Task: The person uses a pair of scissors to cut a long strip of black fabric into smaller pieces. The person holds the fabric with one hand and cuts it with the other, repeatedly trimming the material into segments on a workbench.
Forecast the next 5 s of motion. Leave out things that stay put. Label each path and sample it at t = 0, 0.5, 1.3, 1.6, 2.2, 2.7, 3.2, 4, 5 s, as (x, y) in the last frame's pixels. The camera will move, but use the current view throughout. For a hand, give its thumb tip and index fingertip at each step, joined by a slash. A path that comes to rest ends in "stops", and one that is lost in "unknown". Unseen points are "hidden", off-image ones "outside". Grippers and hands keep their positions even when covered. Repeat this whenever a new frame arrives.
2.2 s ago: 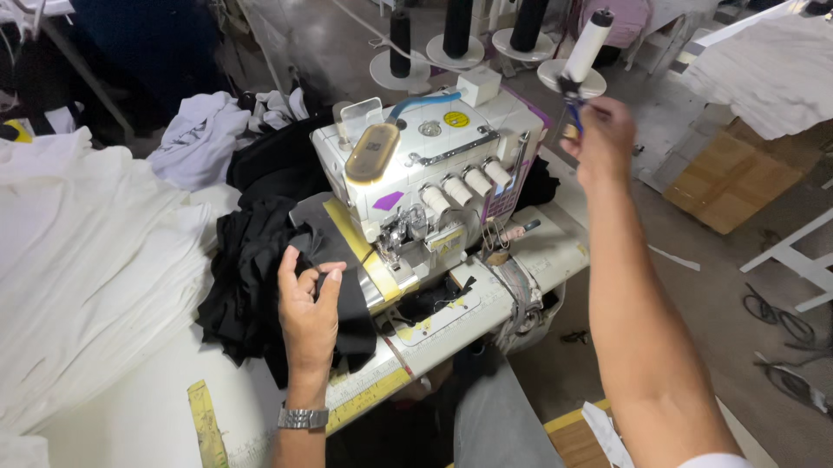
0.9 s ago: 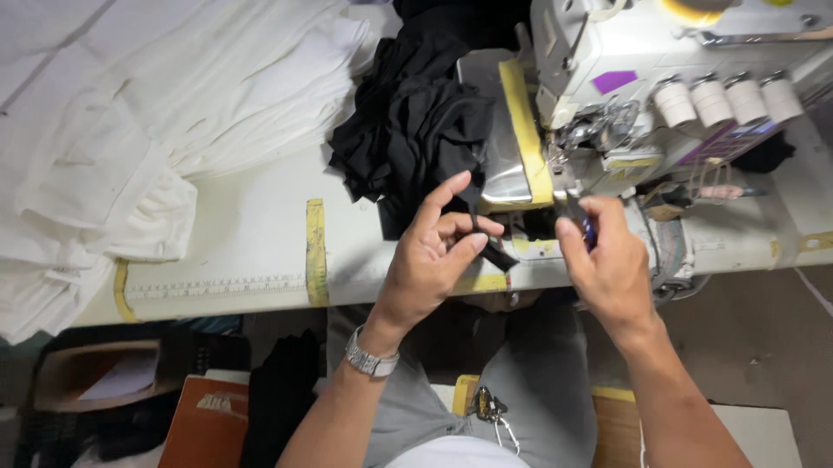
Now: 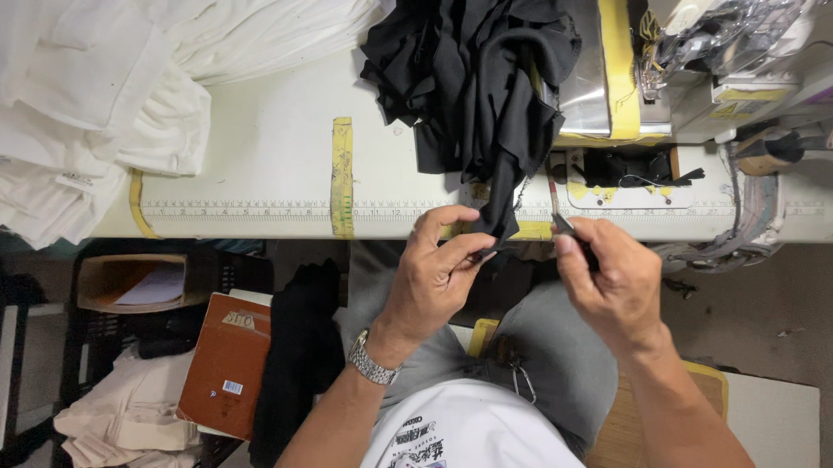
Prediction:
small thread-snip scissors: (570, 237) (513, 260) (498, 245) (542, 219) (477, 270) (432, 284) (430, 220) (450, 338) (458, 281)
long strip of black fabric pieces: (495, 117) (498, 136) (487, 141) (465, 159) (438, 232) (442, 242) (421, 262) (433, 241) (408, 264)
left hand: (487, 251)/(492, 244) (479, 266)/(492, 206) (477, 242)/(490, 180) (451, 251)/(457, 242) (418, 316)/(420, 299) (430, 287)/(438, 264) (414, 296)/(418, 285) (405, 282)/(426, 261) (394, 275)/(407, 278)
right hand: (564, 239)/(558, 227) (506, 264)/(507, 251) (495, 254)/(497, 242) (534, 229)/(542, 209) (479, 277)/(479, 260) (439, 294)/(433, 286) (436, 230)/(439, 218) (438, 356)/(430, 330) (455, 299)/(458, 266)

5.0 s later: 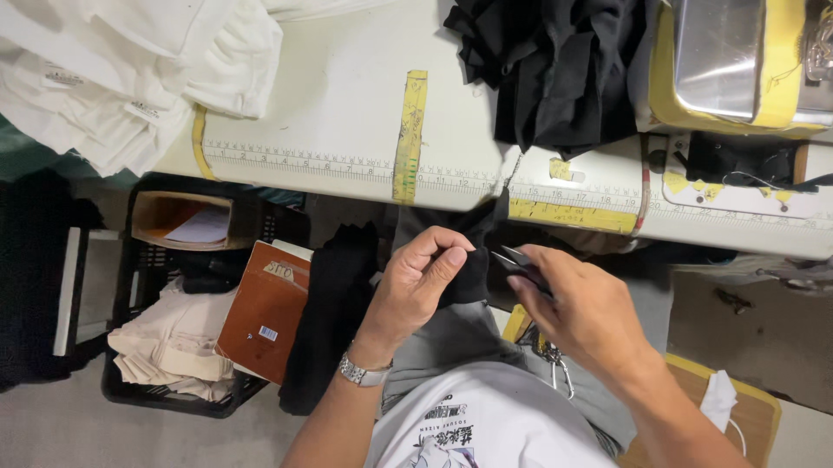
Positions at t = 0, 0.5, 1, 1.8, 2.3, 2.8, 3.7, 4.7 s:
small thread-snip scissors: (521, 265) (508, 252) (526, 216) (518, 208) (546, 219) (527, 223) (548, 208) (623, 211)
long strip of black fabric pieces: (476, 241) (500, 223) (533, 142) (527, 163) (523, 193) (525, 192) (519, 198) (555, 67)
left hand: (459, 250)/(473, 256) (480, 239)/(493, 222) (482, 248)/(485, 199) (481, 260)/(482, 220) (482, 224)/(488, 200) (492, 231)/(496, 207) (488, 242)/(498, 212) (480, 310)/(479, 267)
right hand: (515, 284)/(522, 249) (511, 265)/(505, 254) (519, 224)/(530, 207) (526, 221)/(527, 206) (542, 231)/(552, 209) (529, 235)/(526, 229) (545, 223)/(549, 213) (605, 218)/(619, 209)

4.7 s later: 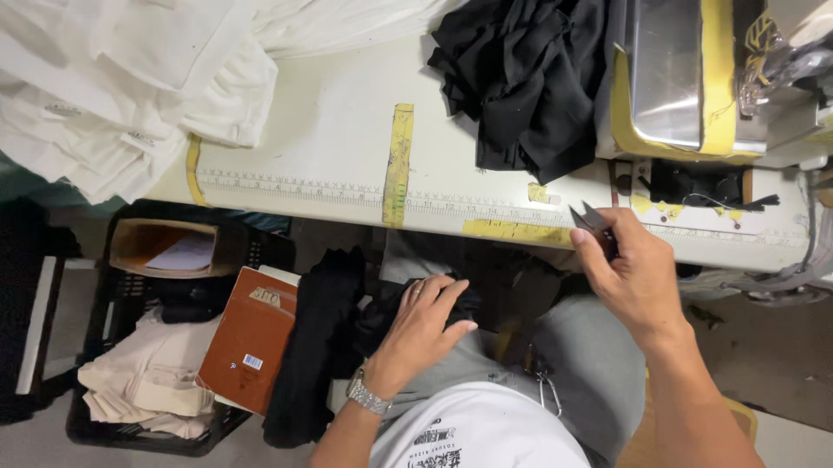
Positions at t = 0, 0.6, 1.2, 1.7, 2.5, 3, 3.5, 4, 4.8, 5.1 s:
small thread-snip scissors: (595, 226) (624, 231) (482, 251) (469, 254) (493, 249) (544, 151) (546, 313) (526, 249) (528, 222) (490, 246)
long strip of black fabric pieces: (527, 97) (510, 173) (455, 253) (480, 226) (523, 173) (518, 163) (516, 249) (506, 181) (499, 197) (513, 218)
left hand: (467, 325)/(464, 283) (477, 204)/(462, 192) (437, 290)/(427, 256) (461, 253)/(469, 221) (489, 247)/(500, 234) (435, 288)/(430, 273) (468, 294)/(468, 267) (485, 271)/(487, 277) (477, 266)/(471, 251) (482, 255)/(492, 198)
right hand: (579, 233)/(591, 224) (610, 241)/(619, 224) (480, 265)/(493, 249) (473, 267)/(473, 256) (497, 260)/(495, 253) (538, 173)/(549, 137) (528, 315)/(537, 283) (522, 259)/(532, 237) (528, 236)/(538, 219) (495, 259)/(493, 245)

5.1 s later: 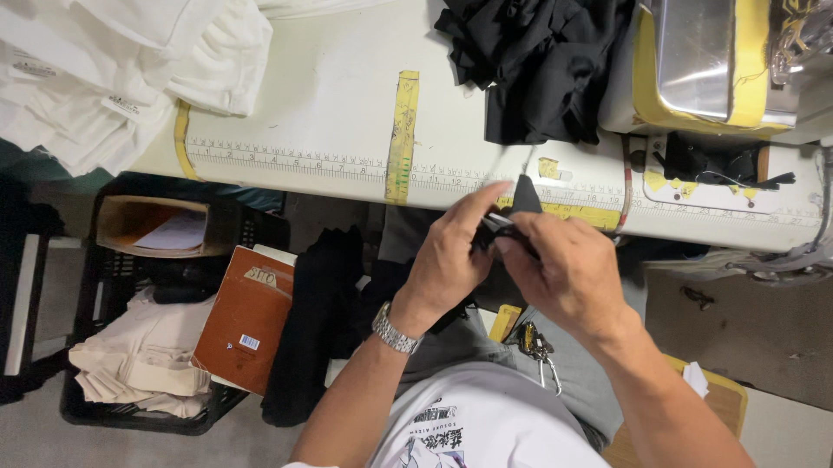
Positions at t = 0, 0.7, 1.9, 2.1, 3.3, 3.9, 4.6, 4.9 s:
small thread-snip scissors: (502, 226) (546, 180) (562, 225) (503, 222) (466, 119) (549, 232) (511, 241) (484, 242)
long strip of black fabric pieces: (525, 198) (540, 82) (492, 246) (473, 237) (536, 41) (536, 54) (537, 150) (538, 159)
left hand: (494, 236)/(507, 175) (454, 280)/(472, 271) (478, 206)/(478, 200) (473, 224)/(475, 217) (472, 300)/(469, 285) (530, 123)/(509, 106) (487, 184)/(496, 192) (492, 190)/(501, 198)
right hand: (507, 240)/(506, 225) (543, 188)/(548, 187) (557, 235)/(569, 218) (506, 234)/(514, 218) (483, 131)/(483, 119) (546, 240)/(547, 237) (505, 260)/(512, 252) (476, 250)/(483, 246)

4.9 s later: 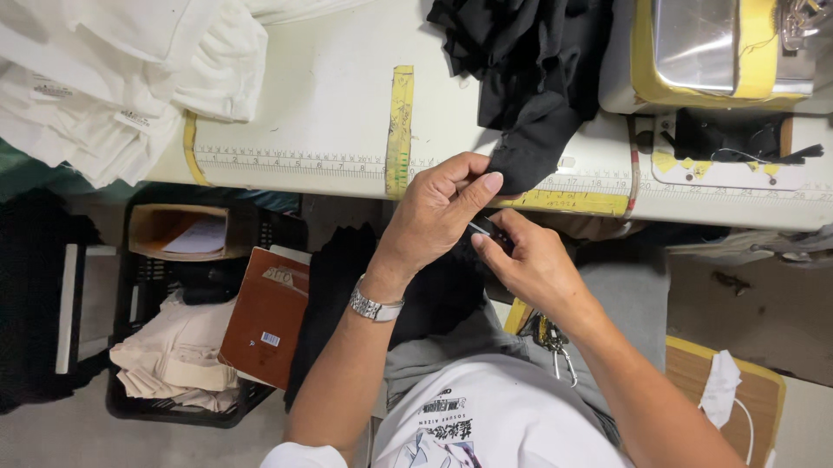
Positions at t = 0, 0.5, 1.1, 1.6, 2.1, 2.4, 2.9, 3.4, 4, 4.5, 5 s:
small thread-snip scissors: (487, 233) (519, 259) (497, 208) (563, 207) (540, 213) (526, 213) (556, 191) (544, 224) (531, 237) (567, 182) (565, 199)
long strip of black fabric pieces: (531, 146) (522, 152) (525, 156) (526, 166) (523, 162) (559, 149) (539, 149) (515, 142) (521, 141) (518, 152) (523, 128)
left hand: (486, 179)/(497, 187) (462, 204)/(458, 209) (465, 239)/(474, 188) (494, 223)/(499, 217) (480, 245)/(485, 233) (494, 241)/(509, 172) (502, 263)/(510, 242) (477, 263)/(490, 241) (494, 259)/(515, 190) (488, 250)/(524, 225) (504, 212)/(539, 201)
right hand: (479, 241)/(487, 237) (527, 271)/(529, 273) (503, 224)/(508, 207) (557, 211)/(552, 205) (536, 225)/(547, 220) (525, 226)/(536, 212) (560, 209)/(573, 200) (543, 239)/(558, 228) (532, 246)/(538, 235) (567, 196)/(582, 185) (555, 208)/(564, 194)

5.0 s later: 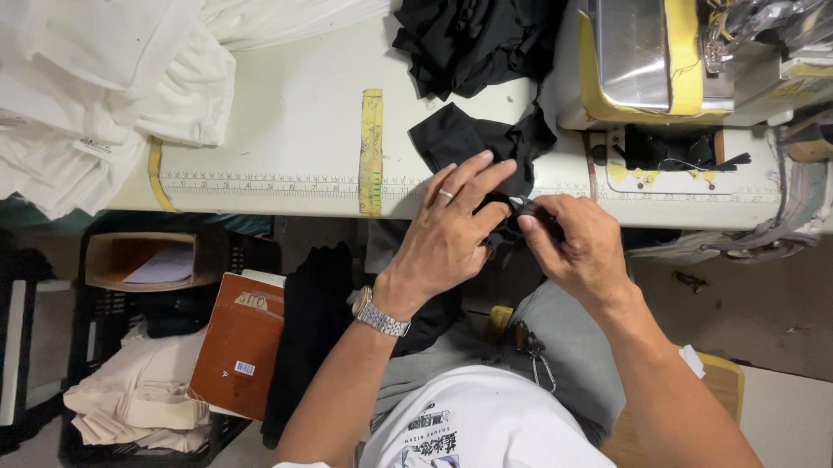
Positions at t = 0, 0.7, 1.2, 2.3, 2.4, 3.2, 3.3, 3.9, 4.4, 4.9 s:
small thread-snip scissors: (531, 211) (529, 163) (564, 166) (523, 222) (519, 219) (503, 228) (499, 233) (545, 191) (506, 205) (519, 191)
long strip of black fabric pieces: (488, 146) (472, 161) (491, 159) (500, 133) (499, 132) (476, 188) (476, 183) (497, 233) (487, 146) (464, 165)
left hand: (475, 225)/(507, 214) (459, 248)/(484, 228) (415, 350)/(433, 330) (500, 235)/(510, 223) (488, 235)/(504, 218) (475, 255)/(484, 221) (479, 242)/(487, 195) (478, 267)/(485, 244) (468, 257)/(477, 203) (455, 238)/(472, 211)
right hand: (523, 219)/(530, 206) (531, 176)/(539, 181) (555, 177)/(576, 172) (516, 234)/(525, 213) (516, 230)/(524, 213) (503, 240)/(505, 225) (500, 245)/(502, 228) (546, 200)/(535, 197) (502, 216)/(512, 201) (519, 206)/(528, 198)

